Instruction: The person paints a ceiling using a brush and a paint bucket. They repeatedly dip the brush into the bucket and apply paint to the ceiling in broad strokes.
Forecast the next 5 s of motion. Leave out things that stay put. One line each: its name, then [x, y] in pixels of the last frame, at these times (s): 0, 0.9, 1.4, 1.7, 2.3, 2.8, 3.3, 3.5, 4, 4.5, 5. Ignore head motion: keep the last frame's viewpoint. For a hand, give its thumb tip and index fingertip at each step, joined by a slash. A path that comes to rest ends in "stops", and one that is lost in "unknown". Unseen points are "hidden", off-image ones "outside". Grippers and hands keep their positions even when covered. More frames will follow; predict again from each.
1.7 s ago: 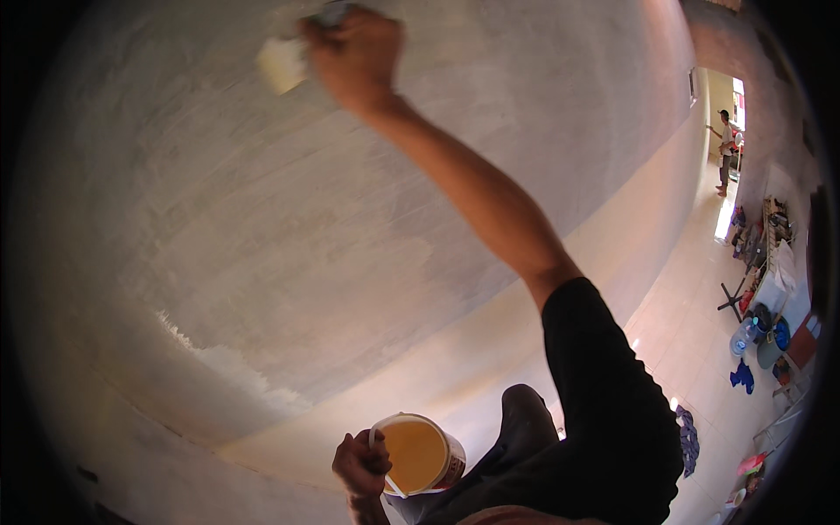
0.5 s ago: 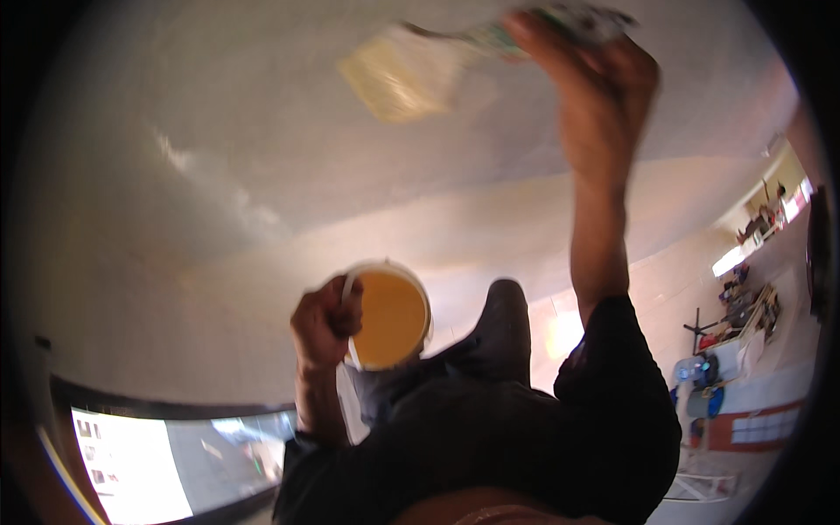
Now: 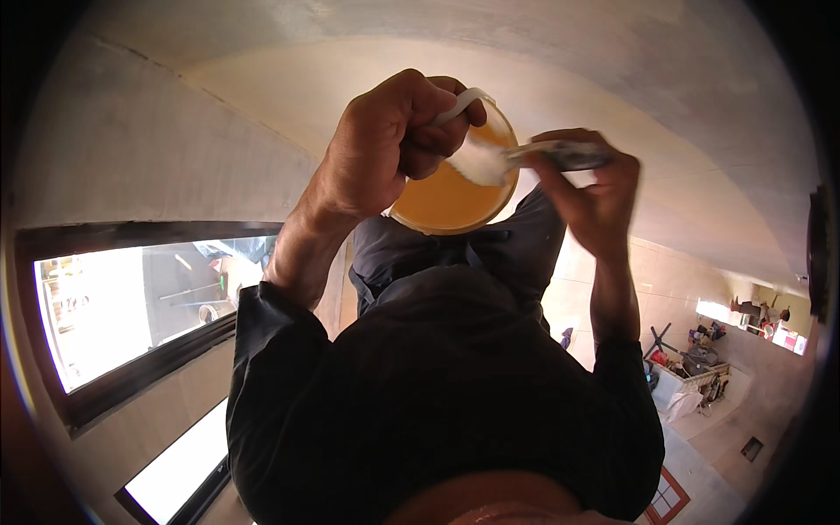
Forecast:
wide paintbrush: [512, 159] [508, 161] [490, 142] [475, 148] [503, 132] [492, 163] [489, 168] [500, 165] [483, 167] [470, 183] [485, 197]
small white bucket of yellow paint: [450, 171] [476, 182] [491, 175] [484, 180] [476, 182] [458, 161] [444, 176] [461, 187] [474, 192] [480, 193] [477, 187]
left hand: [434, 88]/[480, 119] [471, 107]/[512, 143] [437, 74]/[479, 118] [428, 67]/[475, 117] [449, 82]/[496, 128] [472, 81]/[508, 129] [433, 84]/[485, 142] [436, 102]/[484, 154] [433, 146]/[477, 175] [425, 85]/[485, 129] [399, 78]/[480, 122]
right hand: [536, 161]/[540, 148] [503, 168]/[511, 152] [481, 150]/[497, 146] [475, 149]/[486, 148] [496, 141]/[506, 135] [491, 162]/[491, 160] [493, 171]/[496, 160] [490, 173]/[498, 155] [482, 183]/[489, 176] [468, 186]/[477, 172] [492, 202]/[497, 187]

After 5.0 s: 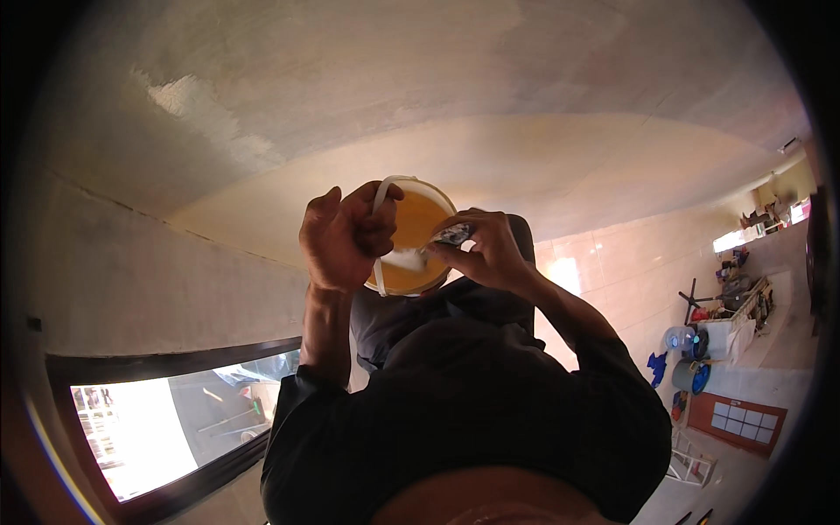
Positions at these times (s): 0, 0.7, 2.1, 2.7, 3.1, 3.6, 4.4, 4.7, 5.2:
wide paintbrush: [430, 245] [430, 203] [421, 221] [414, 213] [423, 213] [427, 243] hidden hidden hidden
left hand: [328, 186]/[398, 192] [321, 188]/[399, 201] [329, 181]/[387, 198] [329, 178]/[385, 200] [323, 175]/[394, 200] [317, 175]/[397, 198] [294, 189]/[370, 209] stops
right hand: [437, 247]/[438, 234] [439, 220]/[442, 207] [423, 232]/[426, 216] [420, 227]/[418, 207] [425, 223]/[426, 210] [439, 235]/[438, 227] unknown

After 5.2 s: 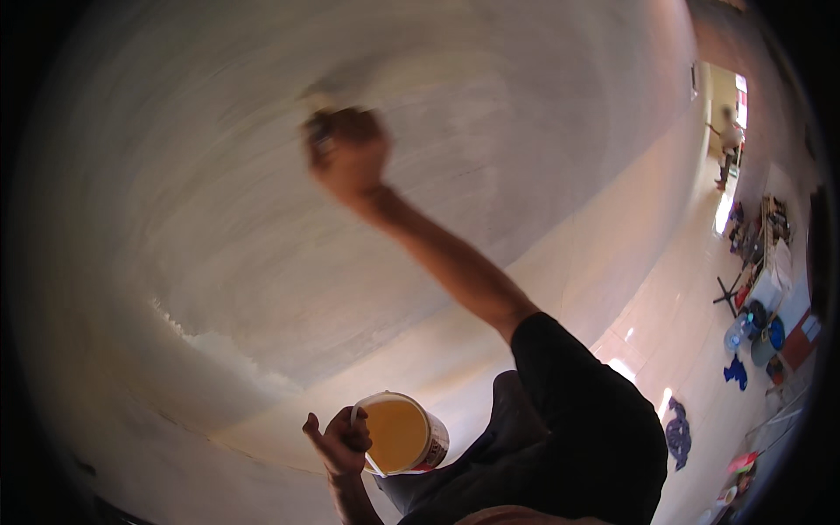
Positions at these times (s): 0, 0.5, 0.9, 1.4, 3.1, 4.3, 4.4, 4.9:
wide paintbrush: [320, 121] [448, 73] [522, 79] [252, 201] [432, 97] [381, 300] [413, 338] [396, 415]
small white bucket of yellow paint: [399, 434] [401, 436] [400, 434] [399, 437] [399, 436] [394, 431] [392, 431] [377, 432]
left hand: [304, 412]/[360, 418] [303, 412]/[361, 418] [306, 410]/[364, 418] [302, 412]/[360, 418] [306, 413]/[362, 418] [325, 421]/[363, 417] [331, 420]/[367, 416] [330, 411]/[372, 410]
right hand: [314, 126]/[322, 124] [466, 69]/[469, 73] [522, 70]/[533, 77] [260, 205]/[267, 198] [445, 89]/[451, 94] [392, 295]/[396, 289] [428, 321]/[429, 316] [397, 413]/[400, 409]

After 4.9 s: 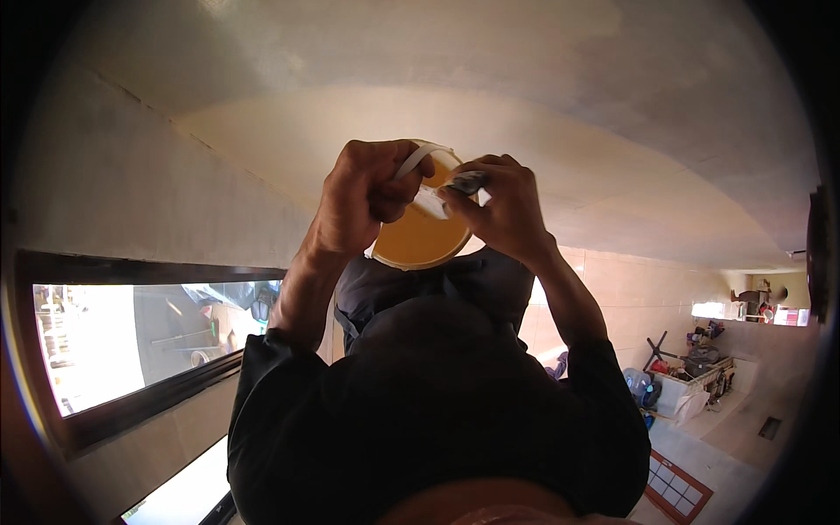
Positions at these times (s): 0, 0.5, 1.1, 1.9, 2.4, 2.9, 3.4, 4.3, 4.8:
wide paintbrush: [446, 193] [443, 199] [443, 194] [439, 187] [465, 182] [439, 208] [451, 187] [440, 211] [460, 184]
small white bucket of yellow paint: [421, 210] [421, 216] [430, 220] [446, 232] [449, 218] [436, 220] [434, 215] [439, 218] [442, 216]
left hand: [376, 137]/[427, 169] [391, 130]/[442, 174] [374, 144]/[428, 179] [371, 135]/[426, 178] [373, 141]/[438, 181] [374, 129]/[443, 178] [368, 137]/[440, 189] [374, 116]/[439, 170] [377, 135]/[435, 184]
right hand: [449, 193]/[457, 189] [436, 207]/[443, 194] [443, 206]/[449, 196] [434, 202]/[444, 193] [464, 187]/[473, 179] [440, 213]/[444, 203] [453, 205]/[461, 191] [445, 211]/[451, 200] [456, 199]/[467, 187]

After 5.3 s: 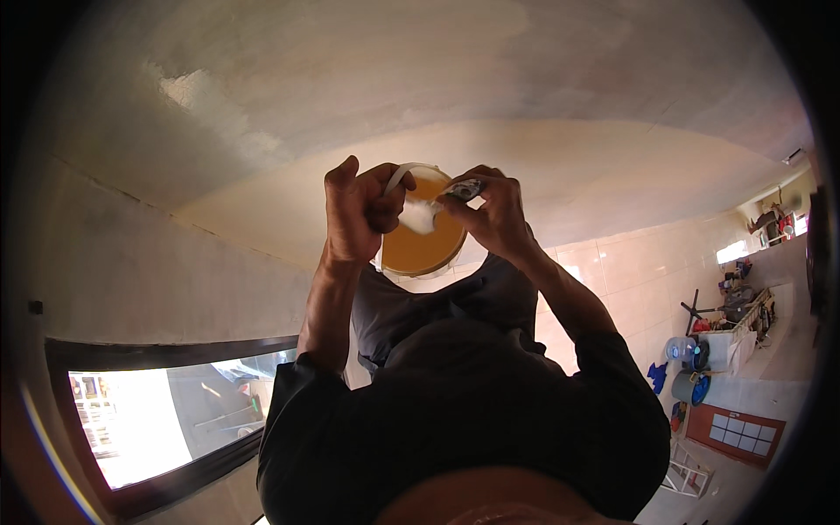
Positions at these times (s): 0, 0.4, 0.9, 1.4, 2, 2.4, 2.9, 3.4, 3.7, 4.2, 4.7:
wide paintbrush: [440, 203] [427, 222] [440, 198] [420, 220] [423, 217] [428, 209] [545, 133] outside [732, 48] outside [667, 3]
small white bucket of yellow paint: [417, 222] [416, 225] [422, 234] [416, 238] [417, 245] [418, 239] [427, 238] [416, 242] [427, 236] [420, 236] [418, 238]
left hand: [342, 156]/[410, 184] [341, 155]/[408, 185] [336, 161]/[399, 192] [339, 156]/[402, 187] [345, 161]/[402, 189] [336, 164]/[399, 193] [316, 172]/[388, 196] [305, 178]/[373, 197] [308, 176]/[378, 195] [304, 177]/[373, 195] [298, 177]/[366, 202]
right hand: [444, 204]/[449, 190] [434, 218]/[437, 205] [439, 206]/[443, 191] [422, 221]/[426, 203] [426, 218]/[433, 203] [431, 212]/[434, 198] [573, 137]/[576, 133] [689, 9]/[685, 8] [741, 54]/[740, 59] outside [682, 12]/[686, 18]

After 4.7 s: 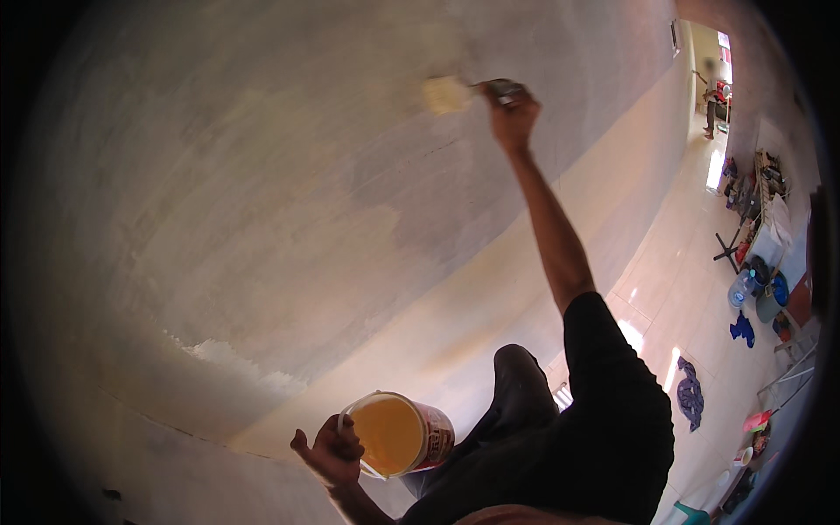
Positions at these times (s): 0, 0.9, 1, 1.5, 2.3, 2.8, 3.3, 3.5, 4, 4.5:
wide paintbrush: [469, 92] [282, 229] [342, 178] [521, 91] [487, 101] [322, 182] [318, 280] [392, 317] [390, 395] [405, 414]
small white bucket of yellow paint: [395, 434] [396, 434] [395, 434] [393, 433] [393, 436] [390, 433] [391, 438] [388, 439] [360, 436] [365, 438]
left hand: [291, 425]/[346, 425] [292, 424]/[345, 426] [292, 425]/[345, 425] [297, 423]/[351, 422] [295, 424]/[348, 423] [301, 423]/[354, 421] [312, 421]/[356, 419] [311, 420]/[356, 416] [299, 419]/[355, 413] [309, 408]/[369, 408]
right hand: [483, 86]/[491, 86] [293, 230]/[300, 223] [356, 177]/[365, 170] [526, 88]/[533, 90] [492, 103]/[497, 103] [319, 190]/[329, 185] [334, 280]/[338, 273] [409, 294]/[411, 294] [402, 377]/[403, 374] [403, 422]/[413, 411]

